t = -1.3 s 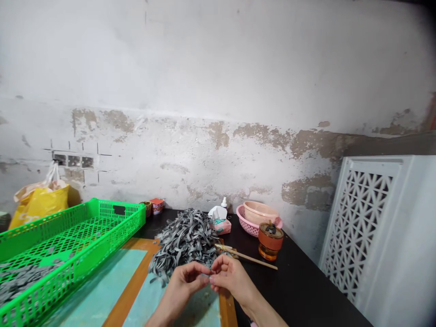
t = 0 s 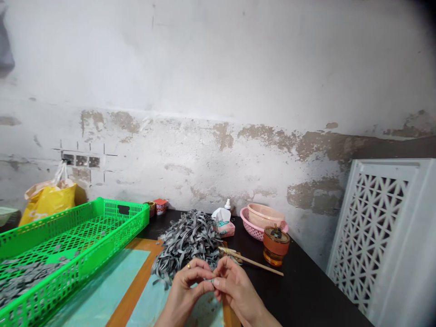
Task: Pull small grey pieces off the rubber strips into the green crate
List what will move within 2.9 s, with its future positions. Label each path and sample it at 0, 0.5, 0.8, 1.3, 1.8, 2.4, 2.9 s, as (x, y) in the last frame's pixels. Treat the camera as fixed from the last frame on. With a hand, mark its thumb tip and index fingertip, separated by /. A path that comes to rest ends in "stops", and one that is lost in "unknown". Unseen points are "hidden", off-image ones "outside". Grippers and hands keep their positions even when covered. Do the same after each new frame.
left hand: (217, 281)/(217, 282) (217, 285)/(218, 286) (217, 283)/(218, 282) (217, 287)/(213, 289) (214, 282)/(210, 290) (212, 273)/(208, 281) (213, 273)/(210, 280)
right hand: (213, 281)/(219, 275) (215, 284)/(221, 277) (215, 282)/(221, 274) (214, 287)/(222, 277) (212, 283)/(214, 284) (210, 274)/(208, 277) (211, 271)/(212, 277)

